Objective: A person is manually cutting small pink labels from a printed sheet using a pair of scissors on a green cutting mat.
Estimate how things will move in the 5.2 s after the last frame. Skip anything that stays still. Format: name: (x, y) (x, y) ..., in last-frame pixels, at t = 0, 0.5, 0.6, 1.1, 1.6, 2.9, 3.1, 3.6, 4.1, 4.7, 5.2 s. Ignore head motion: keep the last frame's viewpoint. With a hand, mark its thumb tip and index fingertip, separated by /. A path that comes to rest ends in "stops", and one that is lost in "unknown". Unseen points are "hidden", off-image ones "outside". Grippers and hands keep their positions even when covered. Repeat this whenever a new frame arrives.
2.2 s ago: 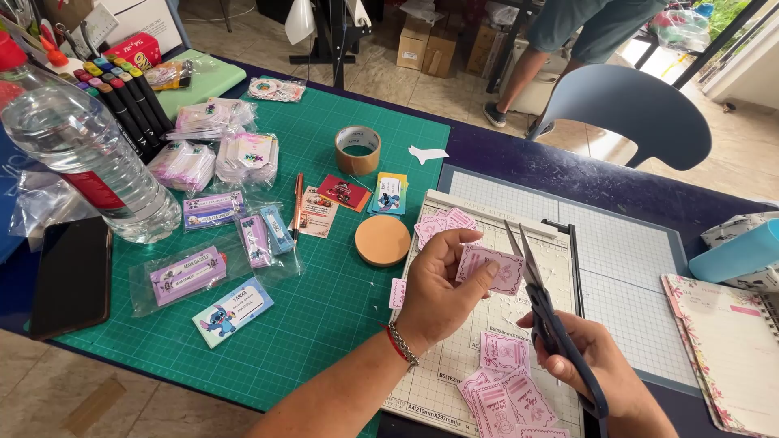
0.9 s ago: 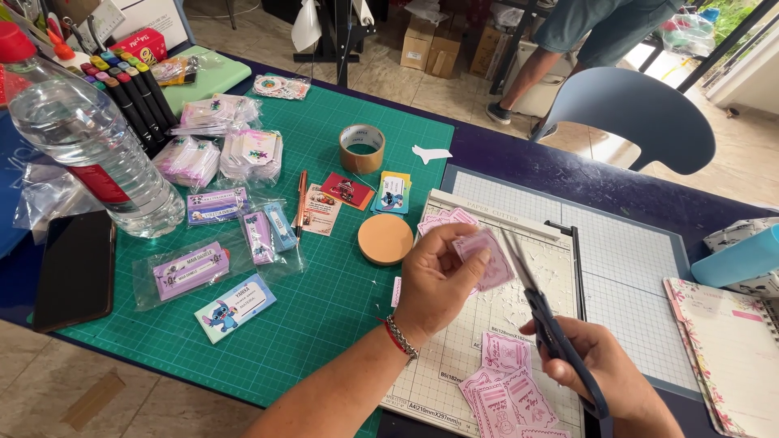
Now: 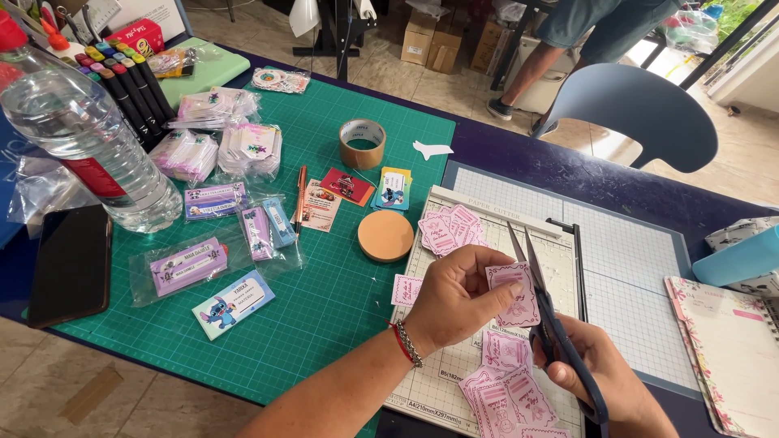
dark blue-handled scissors: (547, 314) (547, 311) (547, 310) (548, 309) (547, 311) (549, 308) (548, 308) (548, 307) (549, 307) (546, 310) (562, 303)
pink printed label: (512, 294) (510, 291) (507, 287) (500, 275) (491, 266) (502, 284) (501, 284) (499, 282) (492, 268) (486, 256) (459, 229)
left hand: (515, 290)/(512, 269) (515, 288)/(512, 261) (511, 283)/(505, 253) (504, 272)/(494, 247) (496, 266)/(491, 243) (513, 285)/(517, 266) (513, 284)/(515, 265) (509, 282)/(515, 263) (501, 269)/(493, 242) (491, 259)/(477, 228) (464, 230)/(458, 200)
right hand: (550, 367)/(537, 360) (555, 367)/(541, 355) (555, 366)/(524, 331) (557, 364)/(528, 334) (558, 365)/(529, 337) (560, 368)/(525, 330) (559, 369)/(526, 330) (556, 365)/(526, 331) (558, 364)/(529, 333) (555, 366)/(529, 339) (564, 357)/(540, 327)

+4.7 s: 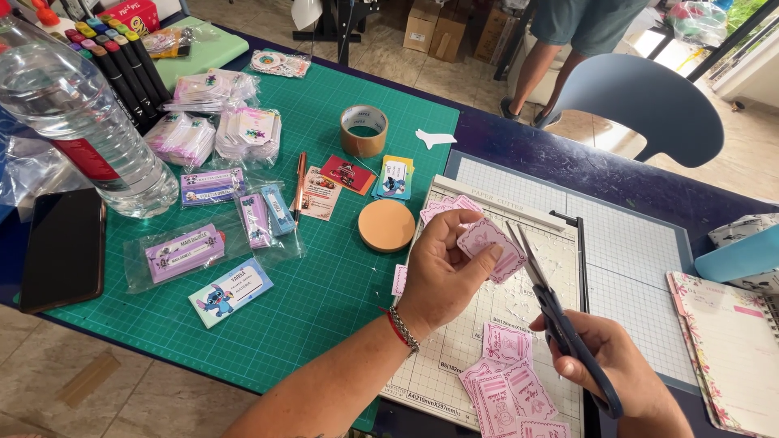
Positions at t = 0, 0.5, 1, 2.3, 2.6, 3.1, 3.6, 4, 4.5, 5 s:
dark blue-handled scissors: (550, 305) (567, 298) (585, 280) (568, 295) (567, 295) (566, 294) (561, 295) stops
pink printed label: (492, 249) (464, 222) (434, 223) (428, 210) stops
pink printed label: (400, 280) (400, 280) (400, 280) (553, 283) (552, 283) (549, 282) (538, 271) (525, 264) (518, 253) (528, 264)
left hand: (496, 253)/(482, 220) (469, 222)/(463, 191) (446, 237)/(427, 224) (543, 280)/(544, 263) (543, 280)/(541, 262) (541, 281)/(539, 262) (536, 274)/(529, 261) (531, 272)/(525, 253) (520, 263)/(510, 223) (526, 270)/(526, 244)
right hand: (559, 363)/(531, 334) (568, 353)/(543, 322) (584, 334)/(552, 314) (565, 352)/(535, 338) (566, 355)/(534, 336) (564, 355)/(535, 337) (566, 356)/(526, 316) (564, 355)/(525, 319) (562, 356)/(525, 322) (567, 359)/(520, 317)

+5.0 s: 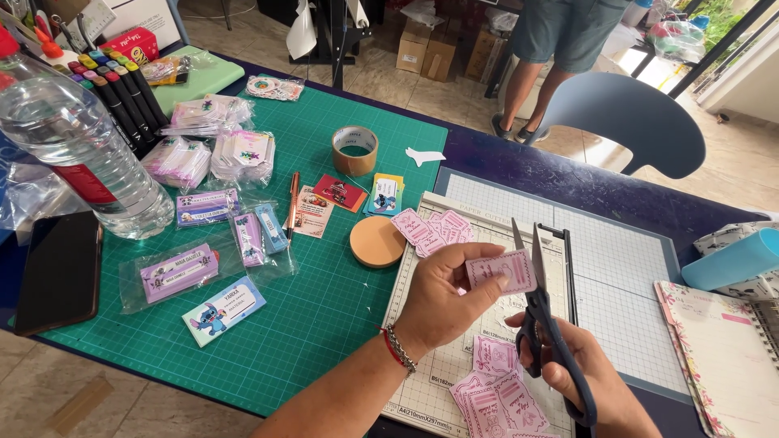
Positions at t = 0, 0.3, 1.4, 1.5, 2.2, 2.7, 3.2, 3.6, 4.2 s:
pink printed label: (502, 274) (502, 280) (500, 279) (500, 280) (498, 275) (488, 265) (477, 254) (475, 252) (508, 292)
left hand: (505, 280)/(505, 255) (507, 285)/(508, 259) (505, 283)/(506, 258) (505, 283)/(506, 258) (501, 278)/(494, 243) (487, 265)/(468, 230) (478, 253)/(458, 225) (475, 250)/(465, 227) (510, 290)/(505, 265)
right hand: (547, 366)/(505, 327) (548, 365)/(508, 324) (543, 363)/(510, 328) (542, 362)/(510, 327) (543, 363)/(513, 331) (541, 363)/(514, 337) (538, 369)/(513, 346) (536, 369)/(514, 348) (544, 369)/(523, 360)

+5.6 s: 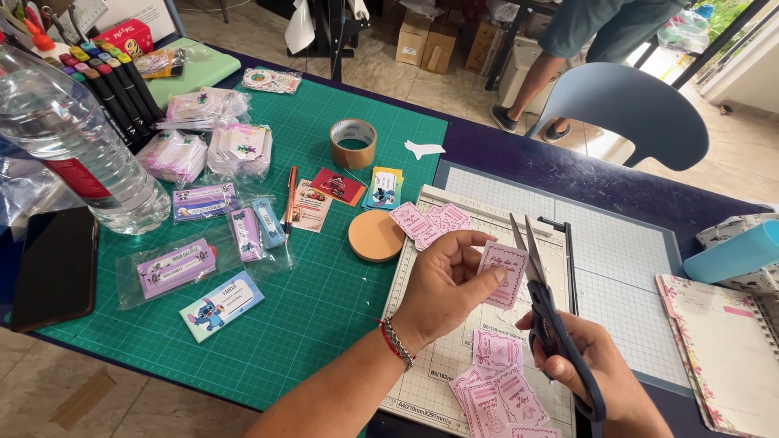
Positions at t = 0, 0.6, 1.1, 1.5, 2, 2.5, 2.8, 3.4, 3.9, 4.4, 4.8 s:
pink printed label: (500, 274) (489, 259) (480, 253) (490, 263) (497, 274) (498, 276) (495, 271) (486, 261) (479, 255) (473, 248) (471, 246)
left hand: (502, 274)/(496, 244) (491, 261)/(483, 237) (483, 253)/(478, 234) (494, 264)/(495, 244) (501, 272)/(504, 255) (505, 274)/(506, 256) (502, 271)/(503, 252) (490, 258)/(482, 237) (484, 252)/(473, 231) (476, 247)/(465, 222) (476, 244)/(466, 219)

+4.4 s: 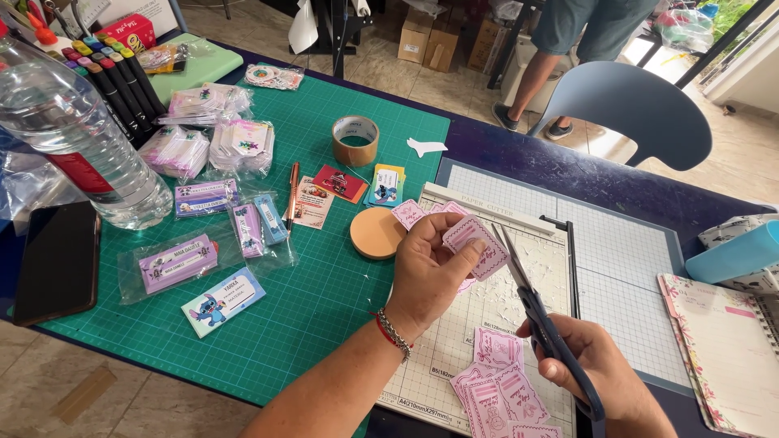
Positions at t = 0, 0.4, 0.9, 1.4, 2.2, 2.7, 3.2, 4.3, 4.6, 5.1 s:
dark blue-handled scissors: (533, 305) (532, 307) (536, 304) (588, 268) (602, 270) (595, 287) (564, 291) stops
pink printed label: (476, 247) (474, 245) (471, 243) (433, 230) stops
pink printed label: (498, 347) (498, 347) (498, 347) (498, 347) (505, 349) (557, 273) (535, 273) stops
left hand: (479, 246)/(468, 221) (479, 243)/(469, 218) (476, 242)/(466, 217) (437, 232)/(436, 219) (501, 358)/(491, 328) (552, 274)/(564, 254) (534, 273)/(538, 259) (531, 280)/(532, 263) stops
right hand: (543, 364)/(518, 340) (542, 367)/(521, 342) (548, 365)/(521, 337) (564, 304)/(554, 294) (573, 301)/(566, 287) (604, 337)/(554, 324) (568, 357)/(530, 329) (559, 352)/(530, 329) stops

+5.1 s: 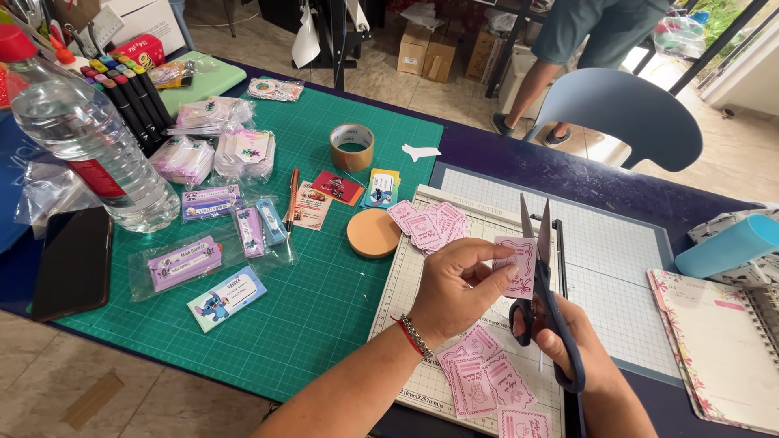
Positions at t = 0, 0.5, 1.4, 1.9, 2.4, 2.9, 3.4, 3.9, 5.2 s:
pink printed label: (514, 266) (504, 262) (498, 244) (493, 241) (491, 241) (490, 241) (488, 241) (487, 239) (497, 259)
left hand: (514, 270)/(512, 255) (509, 266)/(508, 252) (498, 256)/(495, 242) (492, 253)/(483, 224) (488, 249)/(484, 225) (486, 249)/(482, 223) (483, 247)/(481, 223) (483, 247)/(479, 222) (505, 264)/(503, 246)
right hand: (539, 335)/(516, 318) (536, 335)/(510, 305) (540, 337)/(510, 305) (541, 336)/(514, 312) (543, 336)/(517, 316) (539, 335)/(518, 316) (535, 332)/(518, 319) (531, 330)/(520, 322) (539, 341)/(505, 299)

